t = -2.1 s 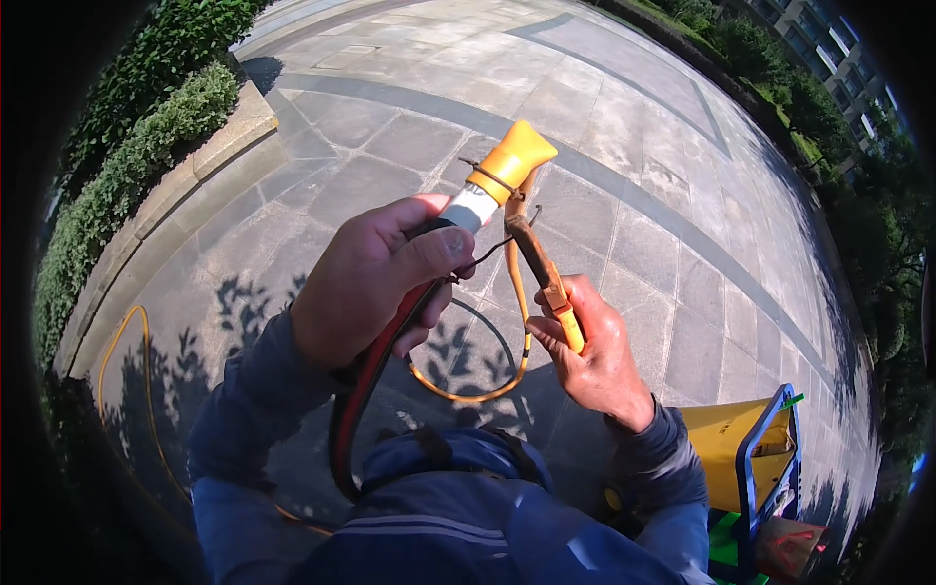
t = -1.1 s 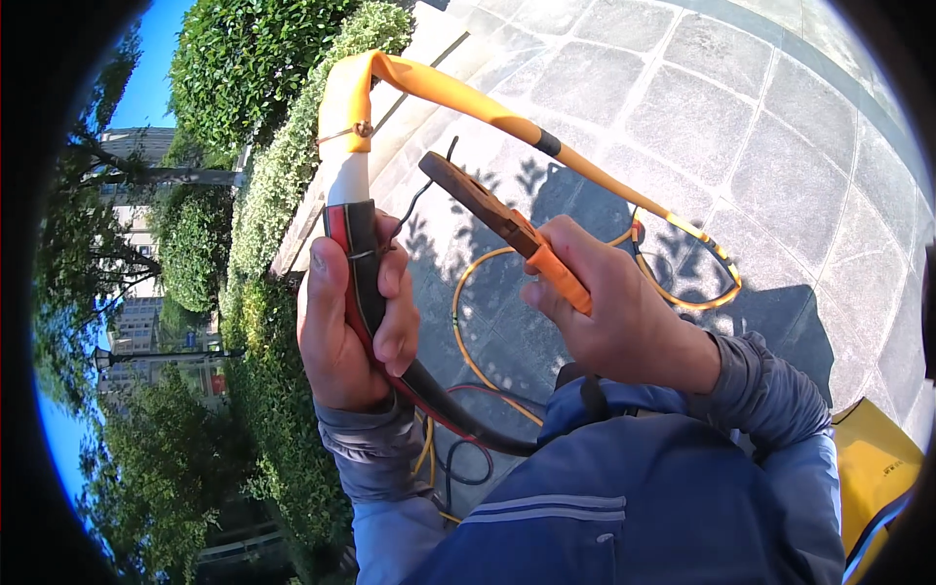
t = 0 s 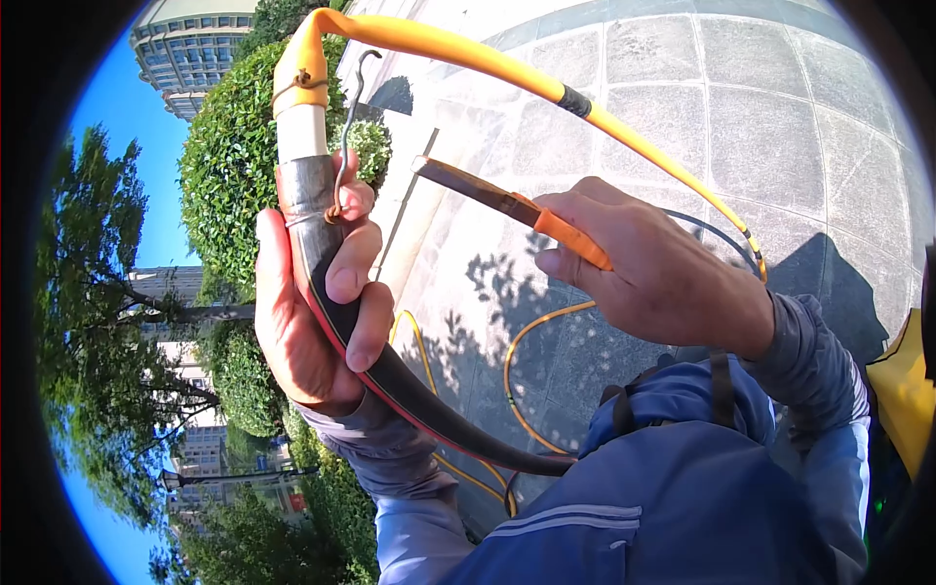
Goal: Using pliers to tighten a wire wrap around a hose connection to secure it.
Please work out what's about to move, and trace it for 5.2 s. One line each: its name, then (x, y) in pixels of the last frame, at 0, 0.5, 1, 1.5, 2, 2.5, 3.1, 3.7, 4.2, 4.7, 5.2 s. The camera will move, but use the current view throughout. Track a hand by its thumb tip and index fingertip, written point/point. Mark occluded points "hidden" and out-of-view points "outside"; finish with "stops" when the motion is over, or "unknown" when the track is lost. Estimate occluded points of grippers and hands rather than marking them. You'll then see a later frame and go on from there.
orange-handled pliers: (521, 211) (442, 239) (404, 332) (390, 360) (398, 355) (410, 259) (438, 247) (418, 321) (385, 376) (438, 322) (404, 273)
joined black-red and yellow hose: (307, 181) (264, 215) (259, 227) (252, 248) (259, 276) (291, 260) (305, 252) (285, 262) (278, 256) (254, 267) (257, 258)
metal tie wire with hooked end: (345, 139) (281, 170) (260, 182) (232, 213) (227, 364) (337, 358) (351, 348) (318, 361) (315, 298) (263, 241) (273, 232)
left hand: (255, 211)/(341, 148) (220, 246)/(301, 181) (223, 252)/(301, 185) (218, 269)/(291, 192) (218, 293)/(289, 218) (248, 283)/(311, 223) (250, 281)/(313, 217) (242, 291)/(304, 226) (242, 288)/(288, 227) (220, 298)/(268, 238) (223, 300)/(254, 233)
right hand: (550, 258)/(550, 227) (485, 284)/(517, 282) (452, 410)/(457, 433) (432, 421)/(430, 475) (440, 415)/(483, 422) (518, 235)/(509, 215) (530, 227)/(505, 205) (446, 382)/(492, 346) (417, 392)/(406, 465) (450, 386)/(451, 359) (491, 292)/(445, 241)

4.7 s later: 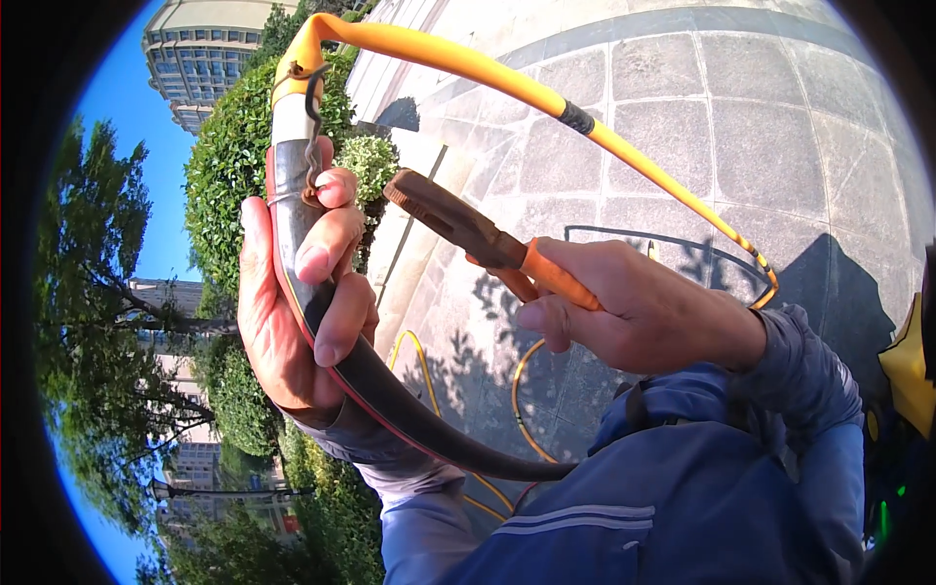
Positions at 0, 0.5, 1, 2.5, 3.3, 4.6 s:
orange-handled pliers: (505, 254) (473, 190) (589, 107) (207, 178) (368, 296) (562, 283)
joined black-red and yellow hose: (292, 168) (299, 157) (302, 160) (204, 254) (207, 272) (291, 208)
metal tie wire with hooked end: (312, 139) (328, 125) (336, 134) (141, 345) (154, 338) (222, 269)
left hand: (241, 202)/(317, 136) (243, 205)/(303, 126) (251, 208)/(306, 138) (211, 357)/(285, 296) (220, 342)/(252, 296) (269, 284)/(338, 223)
right hand: (521, 325)/(513, 306) (565, 220)/(528, 150) (485, 216)/(486, 140) (247, 356)/(284, 396) (343, 406)/(373, 397) (590, 334)/(591, 317)

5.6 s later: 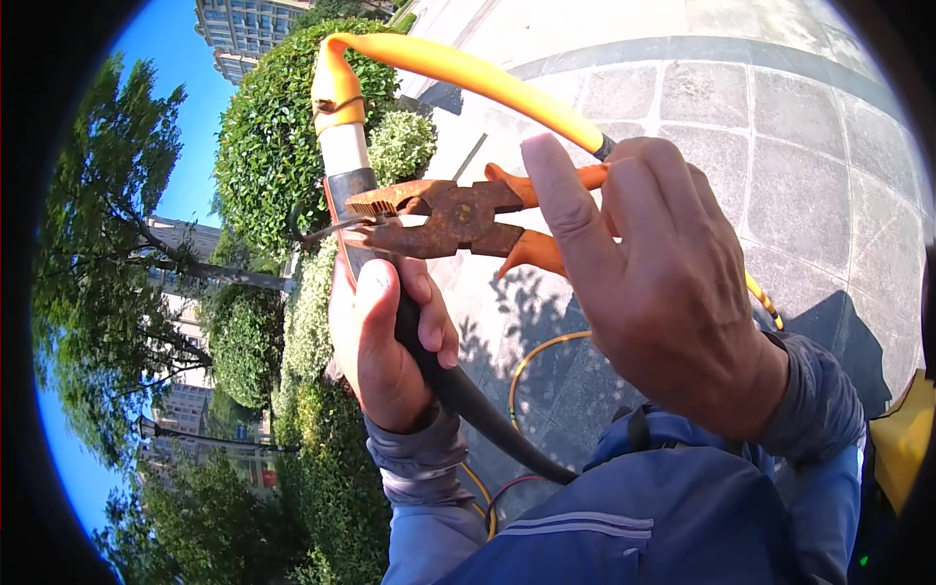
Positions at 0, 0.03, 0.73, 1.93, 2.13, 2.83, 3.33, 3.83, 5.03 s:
orange-handled pliers: (497, 219) (499, 219) (556, 239) (522, 262) (529, 272) (510, 266) (521, 273) (533, 301) (545, 283)
joined black-red and yellow hose: (351, 192) (352, 192) (399, 196) (377, 212) (371, 224) (375, 213) (381, 220) (377, 227) (434, 214)
metal tie wire with hooked end: (331, 230) (332, 231) (469, 187) (455, 184) (448, 193) (470, 189) (476, 204) (475, 239) (472, 243)
left hand: (363, 261)/(401, 260) (364, 262)/(400, 259) (377, 241)/(430, 273) (372, 259)/(418, 248) (371, 268)/(415, 262) (372, 259)/(432, 277) (359, 263)/(417, 275) (330, 274)/(413, 266) (406, 230)/(469, 224)
right hand: (588, 223)/(549, 131) (589, 227)/(553, 135) (602, 267)/(607, 228) (588, 295)/(569, 226) (580, 305)/(573, 238) (525, 315)/(552, 274) (553, 326)/(561, 303) (565, 383)/(595, 396) (586, 355)/(584, 271)

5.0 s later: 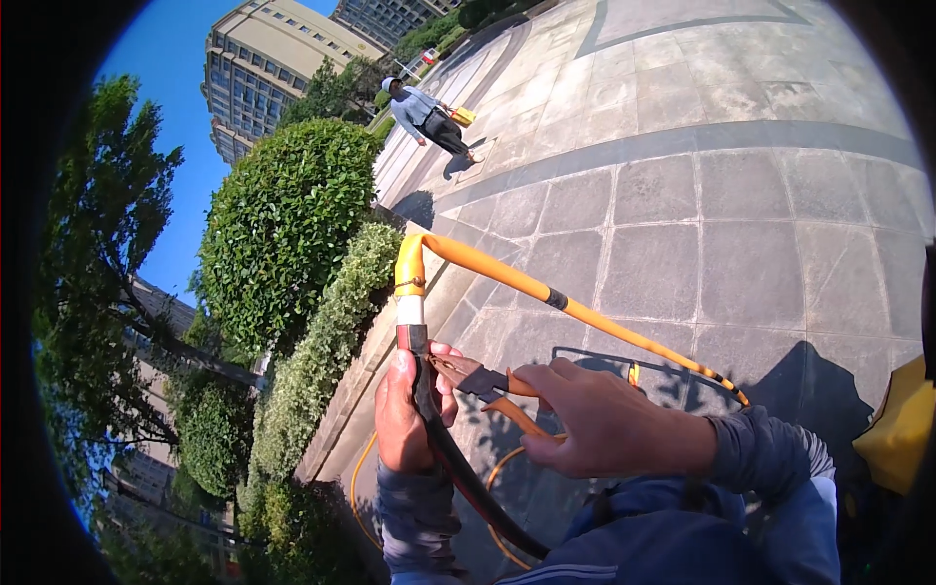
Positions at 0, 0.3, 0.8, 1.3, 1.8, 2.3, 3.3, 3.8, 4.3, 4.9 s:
orange-handled pliers: (497, 390) (496, 385) (497, 399) (517, 415) (528, 416) (536, 422) (579, 408) (565, 382) (566, 389) (587, 427)
joined black-red and yellow hose: (412, 339) (410, 342) (409, 361) (427, 372) (424, 351) (435, 342) (466, 337) (459, 333) (467, 346) (493, 343)
metal tie wire with hooked end: (442, 363) (438, 366) (449, 411) (468, 424) (468, 417) (529, 378) (569, 368) (547, 339) (526, 345) (547, 363)
left hand: (392, 351)/(439, 347) (390, 352)/(437, 353) (388, 371)/(433, 375) (413, 379)/(450, 382) (397, 369)/(458, 368) (424, 364)/(476, 356) (475, 384)/(510, 353) (436, 339)/(497, 337) (441, 361)/(495, 366) (462, 367)/(532, 364)
right hand: (532, 442)/(528, 380) (536, 407)/(528, 364) (560, 419)/(528, 395) (559, 437)/(527, 410) (552, 460)/(530, 436) (562, 467)/(524, 463) (579, 467)/(582, 401) (576, 405)/(577, 360) (562, 430)/(575, 398) (587, 454)/(593, 464)

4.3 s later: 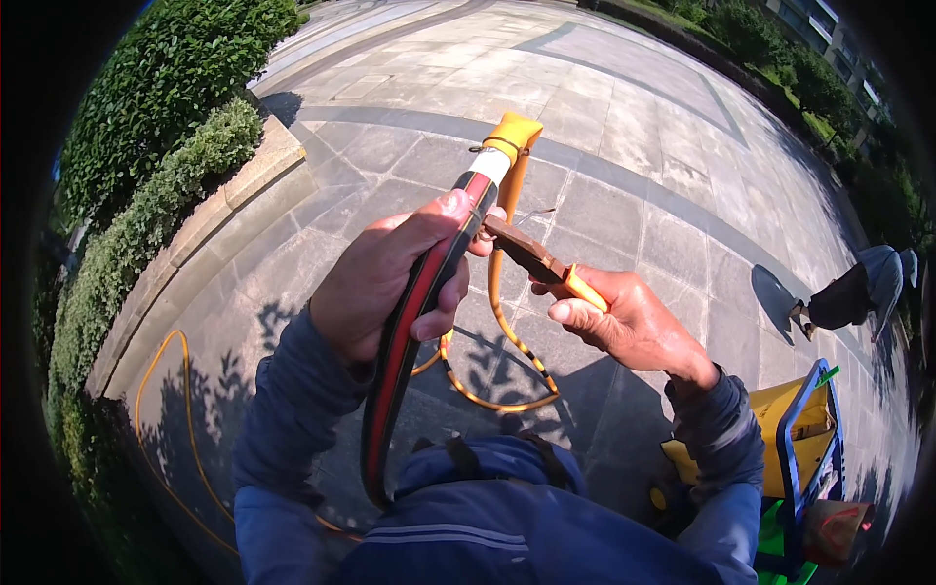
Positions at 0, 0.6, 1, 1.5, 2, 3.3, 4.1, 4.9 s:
orange-handled pliers: (553, 273) (577, 312) (517, 288) (402, 272) (371, 306) (511, 138) (589, 144) (583, 156)
joined black-red and yellow hose: (475, 190) (537, 191) (476, 160) (319, 172) (236, 193) (455, 27) (546, 20) (555, 21)
metal tie wire with hooked end: (524, 218) (545, 242) (498, 206) (349, 202) (315, 237) (479, 83) (536, 74) (534, 90)
left hand: (441, 193)/(484, 227) (508, 198)/(541, 234) (445, 165)/(503, 191) (284, 183)/(362, 185) (174, 229)/(258, 154) (438, 6)/(468, 36) (544, 20)/(543, 30) (549, 37)/(555, 30)
right hand: (552, 311)/(543, 291) (588, 335)/(563, 358) (528, 311)/(495, 343) (401, 311)/(387, 320) (400, 350)/(381, 329) (536, 160)/(523, 155) (624, 160)/(634, 196) (623, 169)/(620, 212)

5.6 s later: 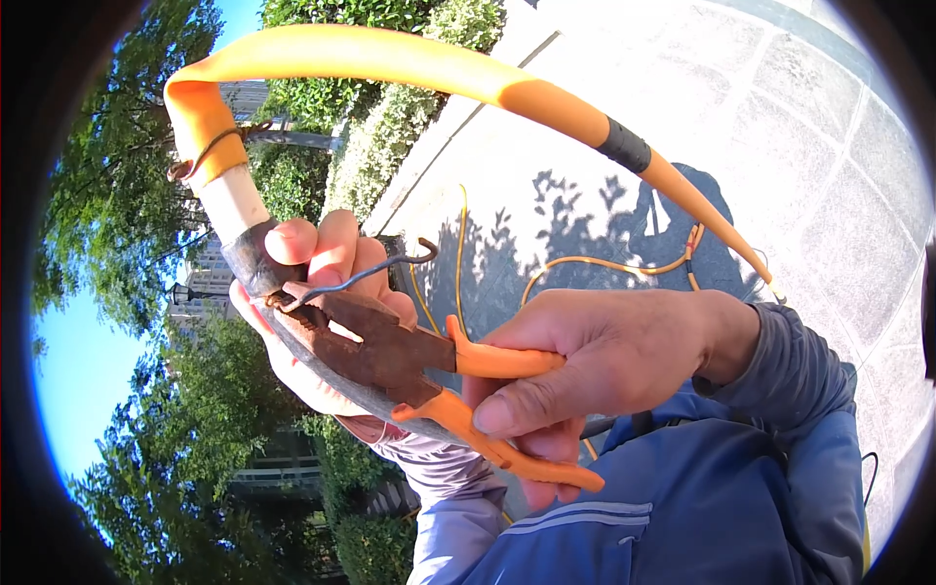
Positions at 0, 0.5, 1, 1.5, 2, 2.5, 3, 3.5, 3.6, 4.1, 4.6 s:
orange-handled pliers: (431, 373) (444, 369) (477, 358) (498, 286) (498, 280) (485, 166) (545, 313) (504, 363) (502, 356) (534, 368) (628, 325)
joined black-red and yellow hose: (256, 257) (273, 253) (290, 279) (322, 236) (337, 243) (353, 226) (326, 228) (340, 254) (338, 254) (342, 248) (380, 234)
metal tie wire with hooked end: (358, 276) (373, 273) (398, 300) (421, 246) (430, 276) (432, 243) (417, 232) (454, 264) (453, 263) (429, 256) (448, 235)
left hand: (231, 283)/(280, 249) (237, 283)/(299, 237) (246, 304)/(332, 270) (274, 259)/(369, 226) (292, 259)/(381, 237) (315, 248)/(392, 223) (280, 258)/(359, 211) (281, 305)/(341, 231) (280, 305)/(343, 231) (294, 276)/(373, 231) (350, 252)/(411, 222)
right hand: (483, 418)/(513, 445) (470, 405)/(478, 432) (515, 399)/(560, 418) (544, 328)/(581, 336) (576, 306)/(589, 299) (553, 197)/(555, 156) (570, 343)/(589, 336) (543, 403)/(579, 436) (542, 402)/(581, 436) (567, 408)/(600, 408) (622, 343)/(629, 366)

